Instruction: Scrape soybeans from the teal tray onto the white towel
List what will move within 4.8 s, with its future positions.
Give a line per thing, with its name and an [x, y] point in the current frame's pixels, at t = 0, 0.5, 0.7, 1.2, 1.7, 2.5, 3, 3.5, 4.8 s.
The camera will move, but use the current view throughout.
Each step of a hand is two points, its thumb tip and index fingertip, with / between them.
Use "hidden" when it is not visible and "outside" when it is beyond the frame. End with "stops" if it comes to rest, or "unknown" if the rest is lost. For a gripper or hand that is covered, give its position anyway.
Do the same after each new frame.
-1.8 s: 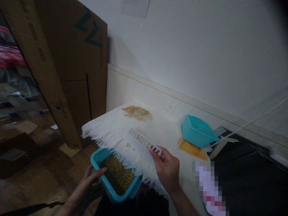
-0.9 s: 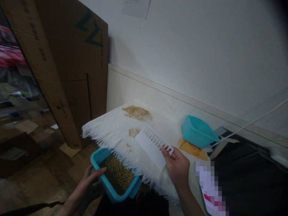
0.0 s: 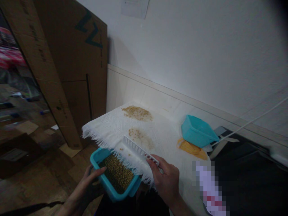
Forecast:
teal tray of soybeans: [117, 173] [116, 174] [116, 173] [116, 174] [116, 174] [116, 172] [112, 175] hidden [115, 180]
white slotted plastic scraper: [136, 155] [149, 138] [149, 137] [146, 136] [141, 140] [144, 142] [148, 148] [145, 148] [146, 144]
left hand: [107, 164]/[100, 161] [108, 165]/[100, 160] [107, 164]/[100, 161] [107, 164]/[100, 161] [109, 165]/[100, 161] [106, 165]/[101, 161] [103, 173]/[99, 168] unknown
right hand: [149, 158]/[145, 157] [160, 145]/[158, 143] [158, 141]/[156, 140] [154, 141]/[151, 140] [151, 144]/[147, 143] [153, 148]/[150, 148] [159, 157]/[155, 156] [156, 156]/[152, 155] [157, 151]/[152, 152]

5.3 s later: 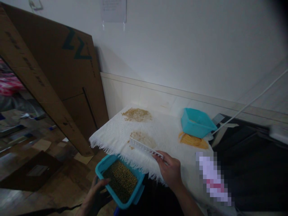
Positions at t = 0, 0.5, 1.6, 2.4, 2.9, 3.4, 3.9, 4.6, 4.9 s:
teal tray of soybeans: [121, 180] [120, 176] [119, 176] stops
white slotted plastic scraper: [145, 148] [142, 150] [145, 149] [163, 141] [149, 135] [140, 131] [148, 129] [139, 132] [137, 134]
right hand: [155, 153]/[152, 154] [152, 153]/[149, 154] [152, 151]/[152, 153] [169, 142]/[169, 144] [153, 136]/[152, 139] [146, 134]/[145, 134] [151, 129]/[151, 131] [143, 133]/[142, 135] [142, 135]/[141, 136]

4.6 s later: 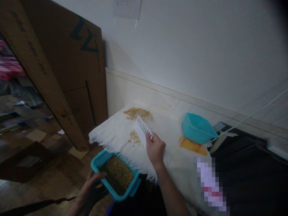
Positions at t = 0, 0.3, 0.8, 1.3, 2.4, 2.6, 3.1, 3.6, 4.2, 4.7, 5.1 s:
white slotted plastic scraper: [143, 132] [141, 133] [138, 133] [145, 134] [138, 133] [139, 134] [145, 134] [153, 133] [154, 140] [155, 129] [145, 129]
right hand: [148, 133]/[146, 135] [147, 135]/[144, 136] [143, 136]/[140, 138] [150, 136]/[148, 137] [143, 135]/[142, 138] [144, 135]/[143, 138] [151, 134]/[150, 138] [159, 134]/[160, 137] [160, 139]/[163, 139] [160, 128]/[165, 128] [150, 127]/[154, 129]

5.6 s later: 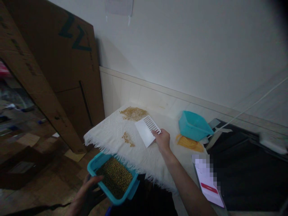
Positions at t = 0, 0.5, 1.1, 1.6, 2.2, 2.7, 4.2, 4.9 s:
white slotted plastic scraper: [147, 130] [141, 131] [133, 138] [136, 137] [140, 144] [142, 143] [139, 142] [138, 142]
right hand: [153, 130]/[156, 133] [146, 132]/[150, 137] [141, 141]/[142, 145] [143, 140]/[145, 144] [148, 145]/[150, 149] [151, 146]/[152, 149] [150, 140]/[152, 142] [147, 140]/[151, 143]

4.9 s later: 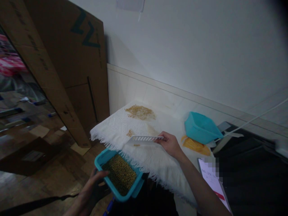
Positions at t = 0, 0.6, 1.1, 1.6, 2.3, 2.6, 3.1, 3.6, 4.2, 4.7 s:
white slotted plastic scraper: [143, 140] [143, 146] [139, 159] [148, 144] [148, 148] [149, 148] [148, 148] [149, 148] [149, 148] [147, 149]
right hand: [153, 139]/[157, 142] [153, 148]/[151, 150] [149, 161]/[144, 161] [156, 148]/[154, 149] [158, 150]/[156, 153] [159, 151]/[157, 153] [157, 153]/[155, 155] [157, 151]/[156, 153] [157, 151]/[156, 154] [155, 151]/[155, 155]

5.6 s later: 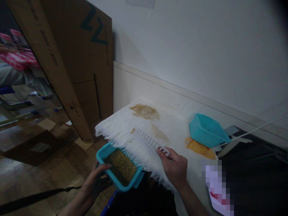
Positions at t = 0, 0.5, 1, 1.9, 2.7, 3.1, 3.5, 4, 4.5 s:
white slotted plastic scraper: [150, 146] [146, 144] [142, 149] [152, 141] [151, 142] [149, 140] [146, 141] [142, 141] [137, 145]
right hand: [159, 149]/[156, 151] [154, 146]/[153, 148] [151, 150]/[150, 152] [161, 145]/[160, 146] [159, 146]/[157, 146] [156, 144]/[155, 146] [153, 145]/[152, 147] [149, 144]/[148, 146] [147, 147]/[144, 148]

